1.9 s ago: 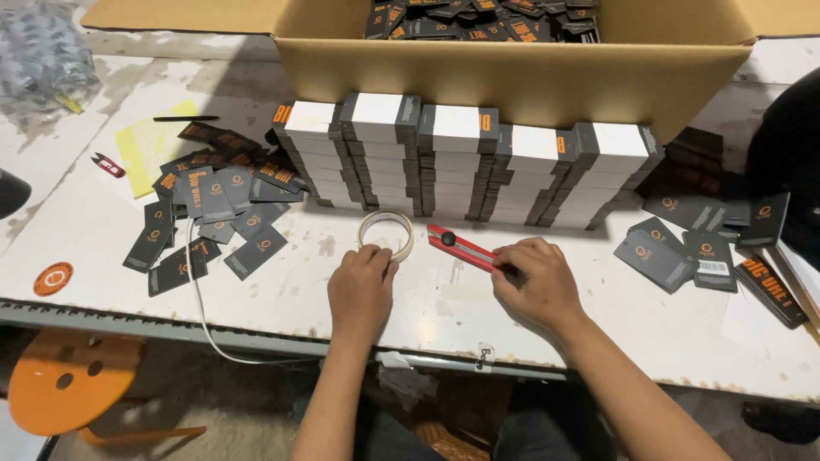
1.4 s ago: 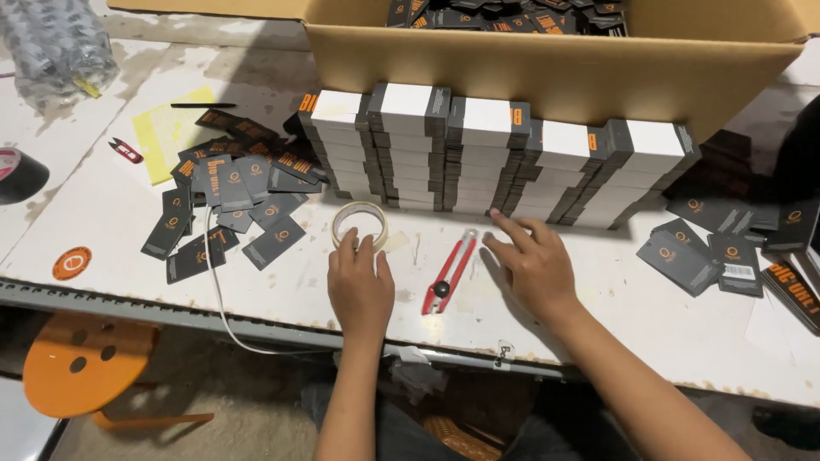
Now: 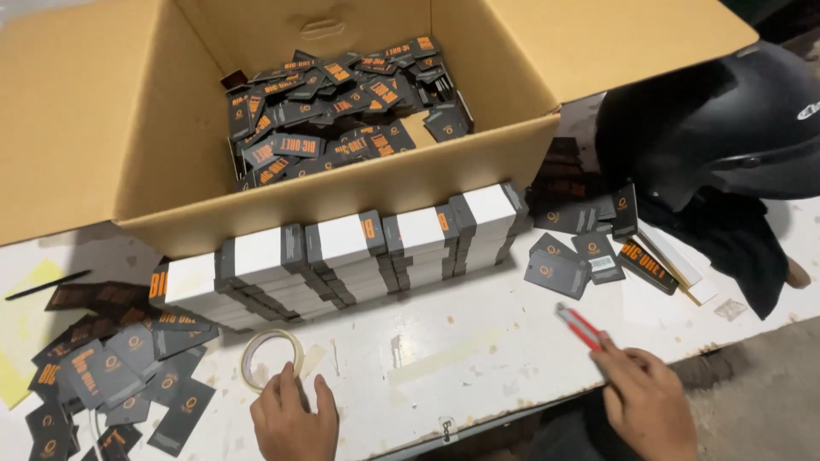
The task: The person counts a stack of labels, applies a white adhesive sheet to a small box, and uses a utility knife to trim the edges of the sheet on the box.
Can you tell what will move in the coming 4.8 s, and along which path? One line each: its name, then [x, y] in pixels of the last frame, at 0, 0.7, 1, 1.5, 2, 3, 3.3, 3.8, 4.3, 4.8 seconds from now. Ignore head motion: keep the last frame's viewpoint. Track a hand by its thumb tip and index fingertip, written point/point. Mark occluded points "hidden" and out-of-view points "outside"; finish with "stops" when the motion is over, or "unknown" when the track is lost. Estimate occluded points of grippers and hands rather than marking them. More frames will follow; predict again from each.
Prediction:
red utility knife: [589, 336] hidden hidden hidden [665, 304] stops
small stack of black and orange labels: hidden hidden hidden [568, 155] [542, 325] [483, 452] [477, 437] [491, 452] outside [508, 460]
left hand: [317, 381]/[291, 366] [319, 375]/[289, 362] [318, 371]/[291, 364] [317, 372]/[293, 360] [379, 383]/[363, 360] [498, 426]/[488, 406] [499, 419]/[501, 412] [508, 440]/[513, 419] outside/[504, 433] [504, 458]/[508, 422]
right hand: [615, 387]/[596, 351] [556, 213]/[551, 163] [543, 206]/[546, 149] [573, 175]/[575, 151] [537, 338]/[527, 319] outside/[477, 384] outside/[478, 367] outside/[487, 375] outside/[467, 414] outside/[483, 413]

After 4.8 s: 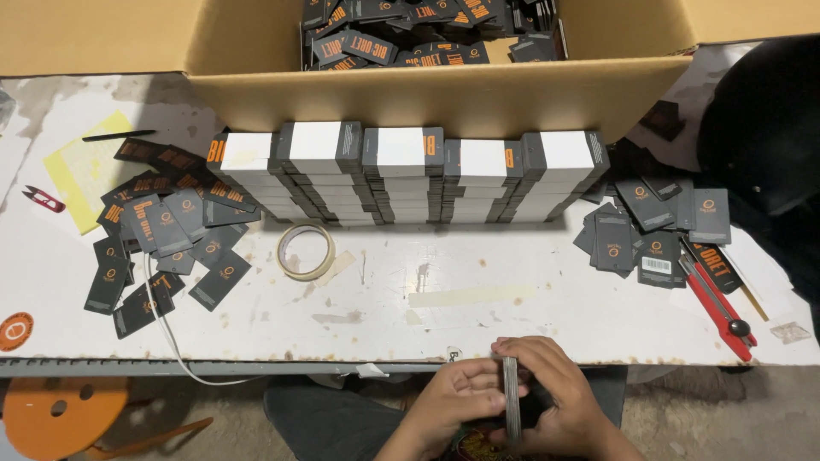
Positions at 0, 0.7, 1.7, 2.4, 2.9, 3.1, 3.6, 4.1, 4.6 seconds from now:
small stack of black and orange labels: [511, 400] [506, 395] [491, 386] [492, 372] [483, 377] [494, 386] [486, 376] stops
left hand: [508, 396]/[518, 368] [502, 378]/[516, 367] [498, 382]/[499, 366] [475, 351]/[485, 358] [473, 353]/[480, 361] [496, 364]/[497, 376] [491, 359]/[476, 368] [494, 357]/[498, 370] [456, 355]/[456, 362]
right hand: [486, 444]/[500, 351] [492, 453]/[493, 342] [500, 413]/[509, 320] [513, 377]/[514, 342] [534, 387]/[524, 336] [504, 417]/[495, 353] [516, 371]/[521, 317] [478, 413]/[488, 330] [498, 372]/[504, 334]

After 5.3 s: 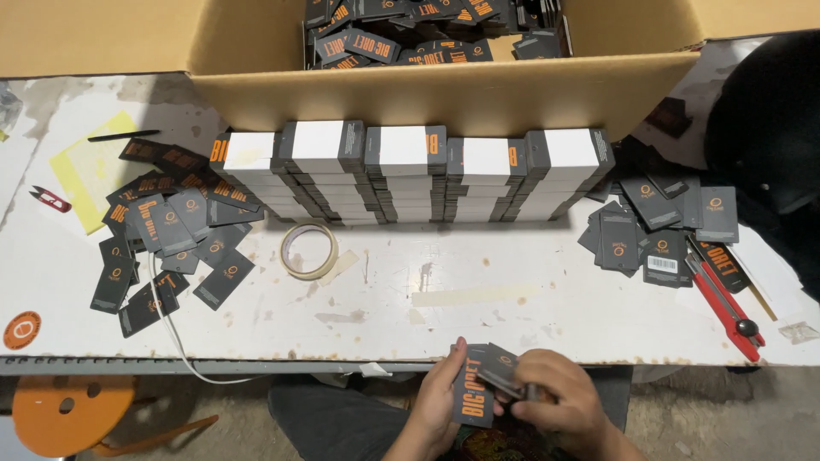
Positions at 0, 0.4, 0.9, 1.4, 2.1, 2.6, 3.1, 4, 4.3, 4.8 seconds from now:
small stack of black and orange labels: [487, 383] [490, 373] [514, 367] [509, 370] [542, 352] [496, 363] [514, 357] [537, 356] [526, 372] [486, 384]
left hand: [461, 338]/[502, 367] [489, 361]/[484, 358] [469, 359]/[500, 358] [449, 341]/[480, 350] [438, 344]/[481, 345] [460, 345]/[453, 346] [501, 370]/[488, 360] [522, 386]/[511, 382] [505, 373]/[486, 356] [495, 375]/[513, 379]
right hand: [514, 403]/[510, 403] [549, 414]/[586, 354] [540, 337]/[546, 300] [525, 379]/[528, 373] [535, 349]/[534, 310] [499, 388]/[502, 324] [545, 400]/[516, 296] [531, 369]/[526, 316] [511, 381]/[491, 333] [485, 448]/[518, 319]

